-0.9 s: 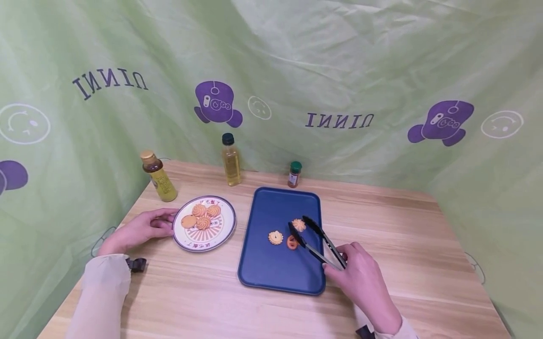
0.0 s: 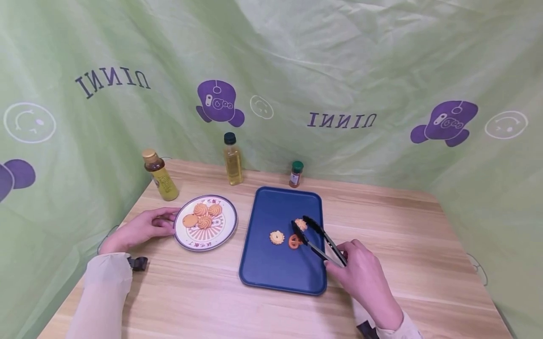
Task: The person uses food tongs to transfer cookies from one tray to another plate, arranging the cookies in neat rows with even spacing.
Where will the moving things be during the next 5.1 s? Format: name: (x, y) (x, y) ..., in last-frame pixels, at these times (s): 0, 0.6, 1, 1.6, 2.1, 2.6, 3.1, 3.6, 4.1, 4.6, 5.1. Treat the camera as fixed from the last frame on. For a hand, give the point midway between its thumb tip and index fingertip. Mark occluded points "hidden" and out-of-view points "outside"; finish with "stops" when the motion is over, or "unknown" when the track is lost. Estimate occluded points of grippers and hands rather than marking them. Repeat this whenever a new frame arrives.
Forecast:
black and silver food tongs: (320, 243) (315, 238) (296, 234) (255, 230) (235, 233) (234, 232) (235, 231) (251, 228) (272, 241) (296, 253) (300, 257)
flower-shaped golden cookie: (300, 224) (296, 221) (277, 217) (238, 217) (219, 221) stops
right hand: (333, 259) (328, 254) (310, 249) (269, 245) (250, 246) (250, 247) (251, 246) (266, 243) (286, 256) (313, 270) (316, 272)

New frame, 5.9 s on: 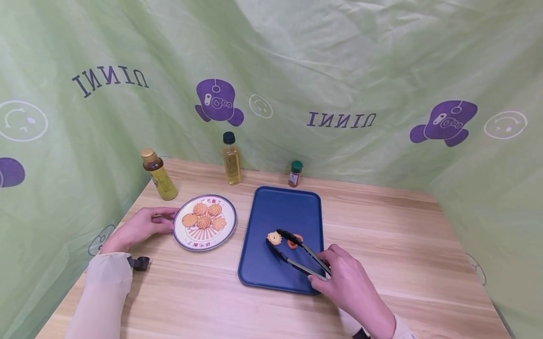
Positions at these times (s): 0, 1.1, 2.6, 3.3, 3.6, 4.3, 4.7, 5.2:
black and silver food tongs: (299, 256) (293, 251) (213, 248) (214, 247) (219, 249) (263, 250) (288, 256) (316, 263)
pale scalloped cookie with dark center: (274, 238) (268, 231) (193, 234) stops
right hand: (315, 271) (308, 266) (231, 262) (231, 262) (236, 262) (279, 265) (304, 273) (332, 280)

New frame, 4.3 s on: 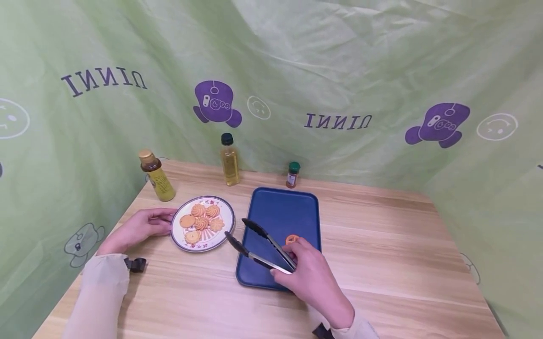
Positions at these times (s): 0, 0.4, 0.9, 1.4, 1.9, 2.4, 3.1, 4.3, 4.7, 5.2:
black and silver food tongs: (261, 250) (286, 256) (314, 263) (321, 269) (321, 269) (313, 263) (258, 255) (229, 252) (234, 252) (255, 251)
orange-brown pretzel-shaped cookie: (292, 240) (292, 240) (292, 240) (292, 240) (293, 240) (286, 235) (228, 237) (206, 239) stops
right hand: (277, 265) (302, 272) (329, 279) (336, 288) (336, 288) (328, 282) (273, 270) (247, 264) (252, 267) (273, 265)

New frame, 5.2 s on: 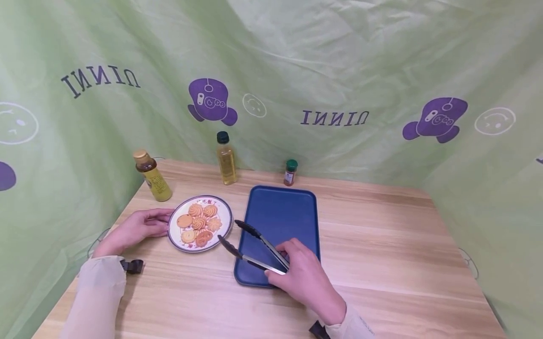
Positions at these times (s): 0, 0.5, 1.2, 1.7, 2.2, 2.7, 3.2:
black and silver food tongs: (253, 250) (292, 236) (358, 221) (361, 227) (362, 229) stops
right hand: (271, 265) (307, 254) (369, 239) (373, 243) (372, 251) (371, 257) (371, 260)

